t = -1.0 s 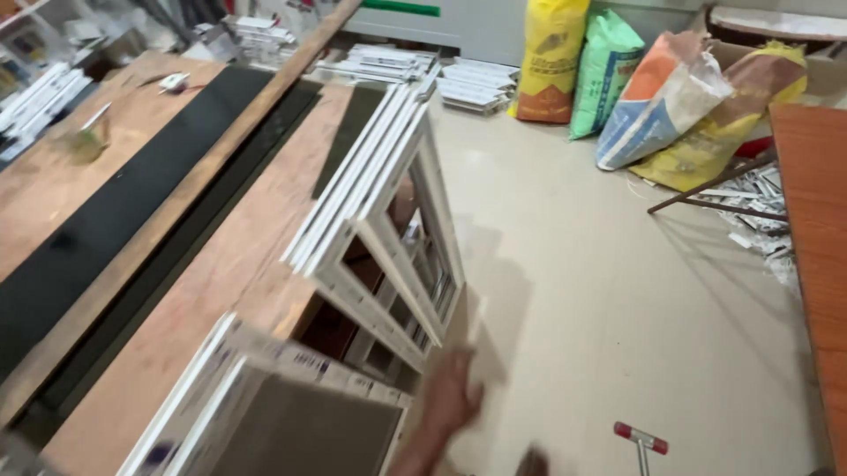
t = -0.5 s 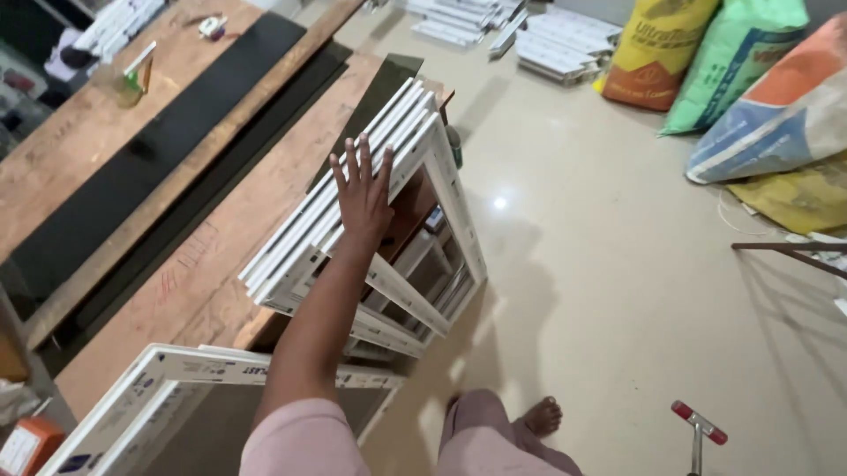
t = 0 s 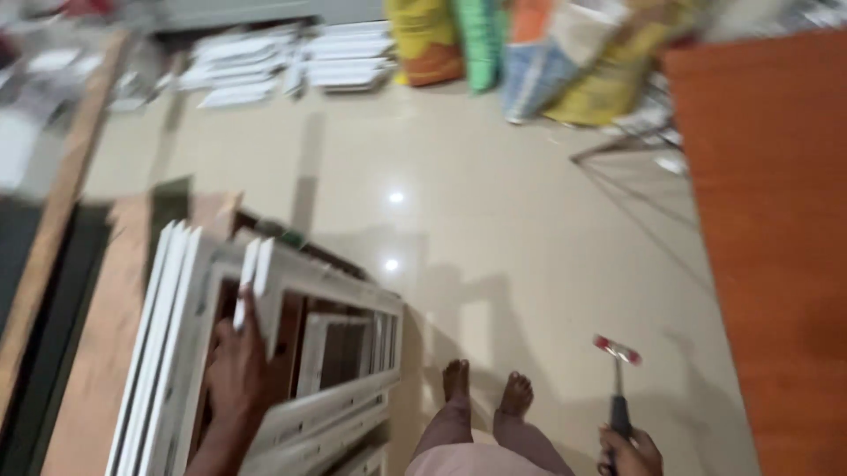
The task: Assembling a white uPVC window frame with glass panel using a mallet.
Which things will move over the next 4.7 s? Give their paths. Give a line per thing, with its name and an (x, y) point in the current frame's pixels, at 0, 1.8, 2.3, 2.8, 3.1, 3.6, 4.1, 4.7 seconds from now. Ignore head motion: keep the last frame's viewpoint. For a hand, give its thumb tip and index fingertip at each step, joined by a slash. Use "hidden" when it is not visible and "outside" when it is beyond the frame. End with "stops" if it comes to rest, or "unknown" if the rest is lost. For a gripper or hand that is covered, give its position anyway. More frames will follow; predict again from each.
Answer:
red-tipped mallet: (618, 390) outside outside outside outside outside outside outside
narrow white uPVC window frame: (324, 346) (572, 332) (703, 238) (806, 190) (838, 203) outside outside (788, 264)
right hand: (603, 429)/(609, 430) outside outside outside outside outside outside outside

